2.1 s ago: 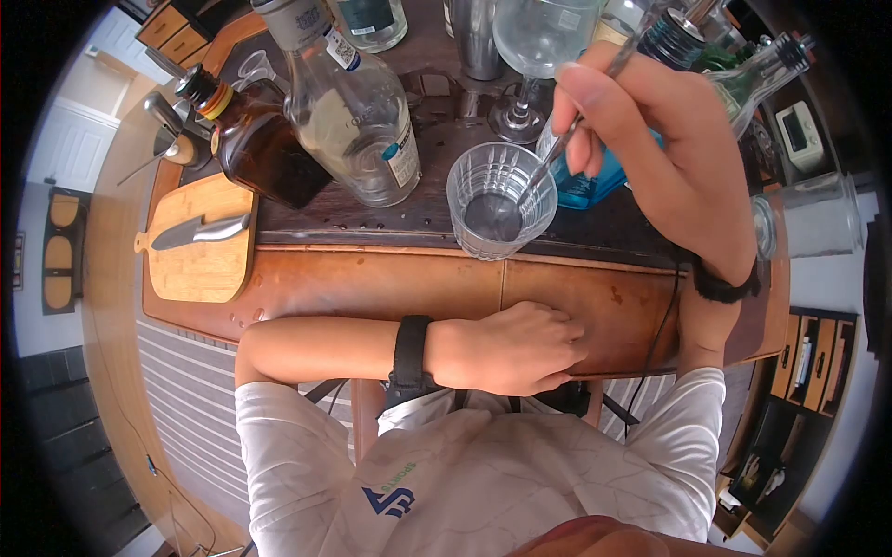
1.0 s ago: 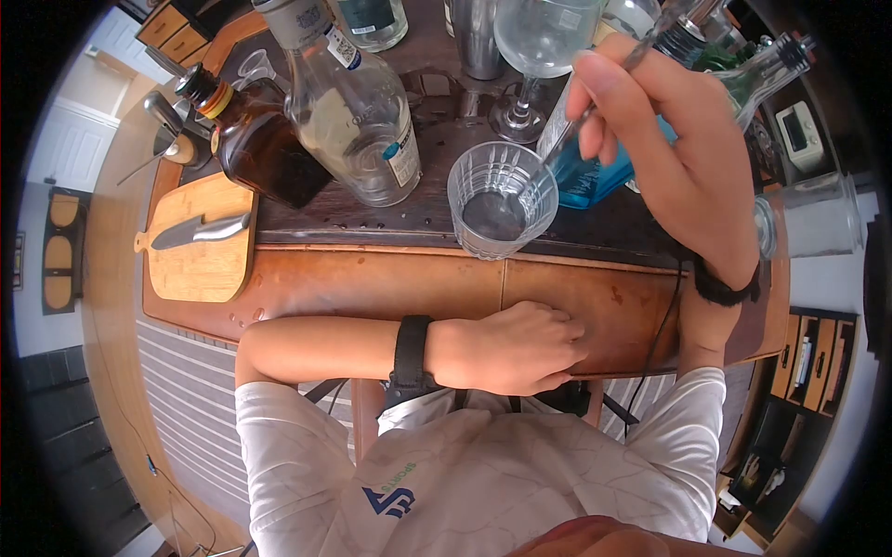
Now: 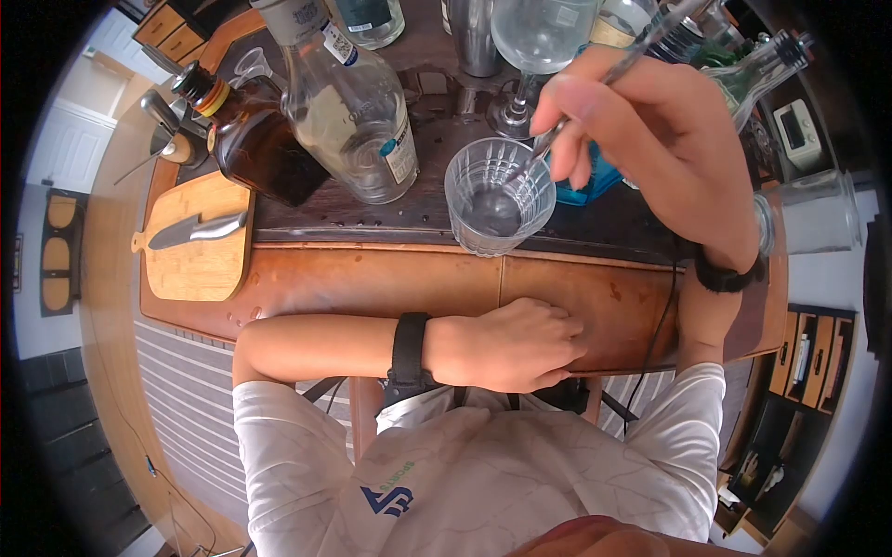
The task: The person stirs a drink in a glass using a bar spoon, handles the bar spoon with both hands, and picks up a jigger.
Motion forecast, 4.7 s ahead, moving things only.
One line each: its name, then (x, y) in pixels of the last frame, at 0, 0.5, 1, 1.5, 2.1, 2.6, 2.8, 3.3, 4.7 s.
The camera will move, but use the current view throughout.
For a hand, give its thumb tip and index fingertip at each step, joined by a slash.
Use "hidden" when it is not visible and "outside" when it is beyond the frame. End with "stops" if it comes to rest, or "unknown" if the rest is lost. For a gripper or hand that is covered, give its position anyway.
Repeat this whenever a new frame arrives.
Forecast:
twisted metal bar spoon: (560, 125) (568, 118) (608, 169) (581, 142) (571, 140) (583, 141) (568, 133) (598, 149) (558, 134)
right hand: (571, 97)/(551, 125) (585, 107)/(569, 106) (605, 156)/(617, 164) (565, 124)/(592, 141) (560, 114)/(554, 127) (589, 114)/(568, 148) (577, 108)/(554, 136) (600, 127)/(593, 141) (561, 116)/(539, 145)

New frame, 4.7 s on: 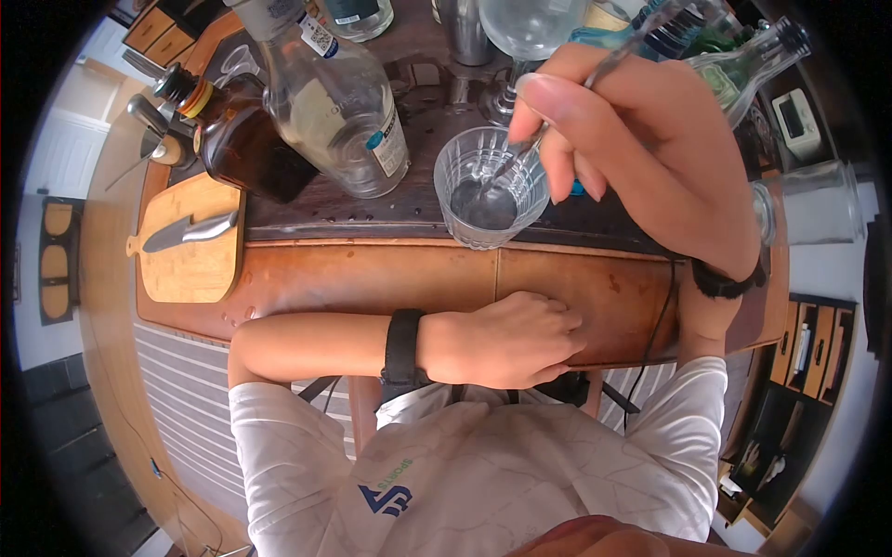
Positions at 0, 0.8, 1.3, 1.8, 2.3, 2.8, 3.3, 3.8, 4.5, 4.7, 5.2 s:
twisted metal bar spoon: (551, 121) (568, 133) (561, 100) (545, 110) (573, 127) (549, 96) (544, 125) (557, 131) (601, 148) (588, 154) (576, 123)
right hand: (553, 101)/(531, 134) (573, 93)/(540, 121) (557, 62)/(548, 107) (541, 70)/(533, 127) (566, 75)/(559, 121) (561, 26)/(570, 124) (552, 92)/(530, 137) (548, 138)/(559, 145) (591, 147)/(606, 156) (572, 156)/(586, 165) (535, 120)/(577, 157)

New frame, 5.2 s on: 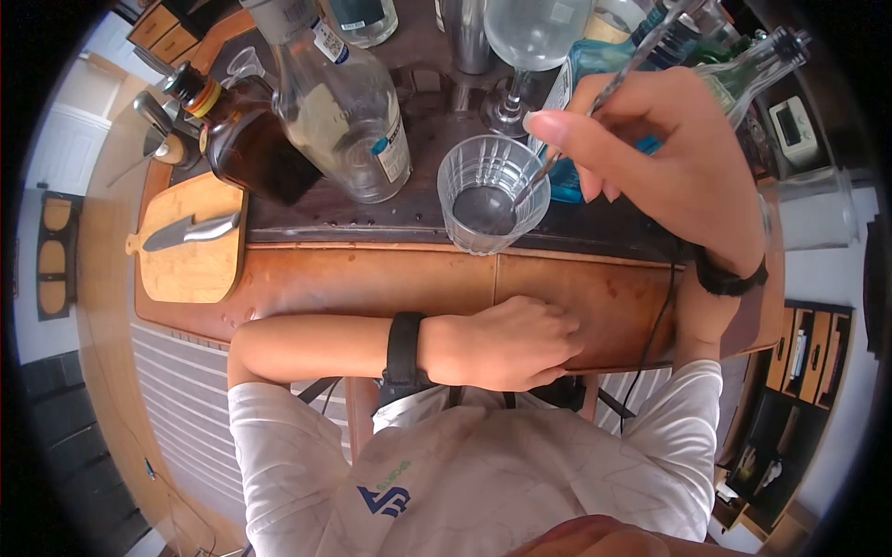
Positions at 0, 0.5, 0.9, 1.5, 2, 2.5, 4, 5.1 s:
twisted metal bar spoon: (576, 132) (587, 102) (676, 117) (677, 174) (669, 157) (660, 152) (678, 178) (679, 171)
right hand: (537, 128)/(576, 164) (538, 104)/(572, 130) (715, 33)/(662, 45) unknown

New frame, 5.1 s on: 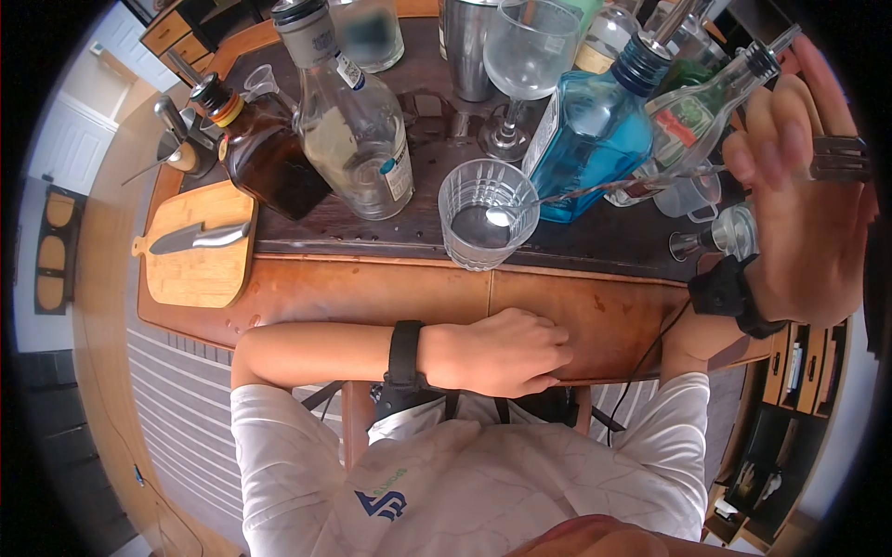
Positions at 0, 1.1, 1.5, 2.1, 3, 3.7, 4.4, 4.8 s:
twisted metal bar spoon: (641, 181) (614, 134) (614, 135) (625, 150) (628, 160) (625, 153) (622, 155) (610, 147)

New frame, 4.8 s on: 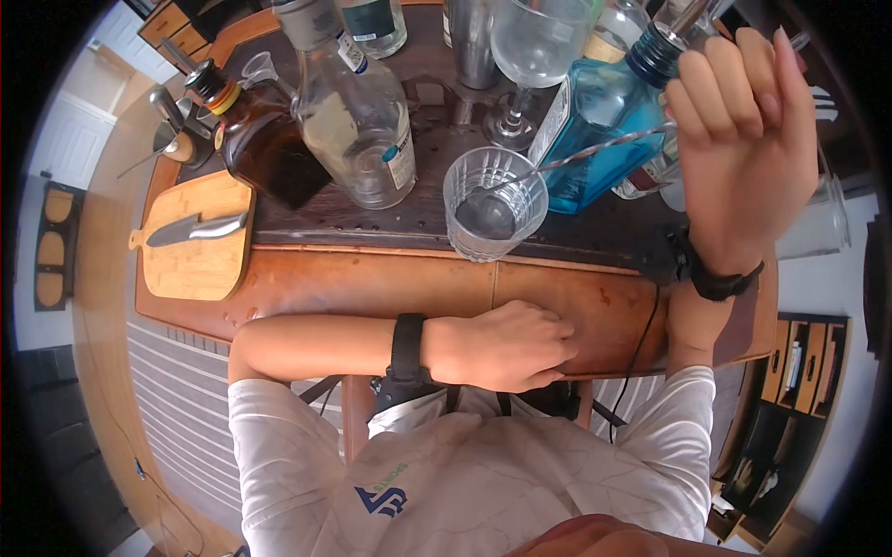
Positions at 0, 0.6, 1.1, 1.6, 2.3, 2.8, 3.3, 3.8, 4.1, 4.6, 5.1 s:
twisted metal bar spoon: (627, 138) (610, 133) (600, 153) (584, 159) (586, 128) (594, 152) (603, 158) (615, 101) (584, 115) (586, 120) (609, 144)
left hand: (550, 376)/(545, 357) (550, 379)/(544, 359) (552, 376)/(546, 358) (552, 376)/(545, 358) (552, 377)/(545, 359) (551, 377)/(546, 358) (560, 374)/(546, 352) (542, 153)/(519, 120) (553, 153)/(535, 135) (546, 172)/(516, 166) (563, 188)/(548, 181)
right hand: (779, 47)/(781, 125) (745, 10)/(755, 99) unknown

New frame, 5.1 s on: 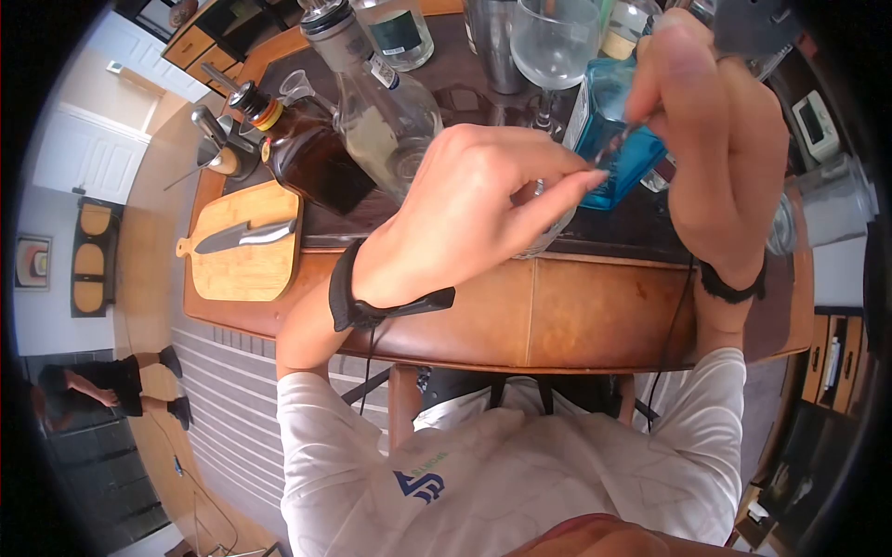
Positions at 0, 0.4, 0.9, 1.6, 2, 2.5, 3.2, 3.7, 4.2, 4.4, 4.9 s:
twisted metal bar spoon: (617, 139) (589, 119) (589, 122) (635, 167) (635, 155) (571, 119) (613, 138) (586, 114) (533, 104) (533, 109) (570, 142)
left hand: (584, 183)/(570, 177) (554, 164)/(536, 156) (556, 174)/(523, 175) (579, 211)/(572, 205) (585, 188)/(574, 184) (543, 154)/(523, 153) (572, 189)/(566, 181) (552, 155)/(549, 141) (519, 159)/(494, 154) (529, 160)/(498, 157) (558, 190)/(534, 194)
right hand: (674, 78)/(620, 50) (639, 17)/(612, 91) outside/(605, 81) (663, 18)/(603, 66) (660, 12)/(586, 72) outside/(590, 32) outside/(584, 5) (625, 26)/(552, 34) (594, 23)/outside (542, 35)/(515, 1) (596, 22)/outside

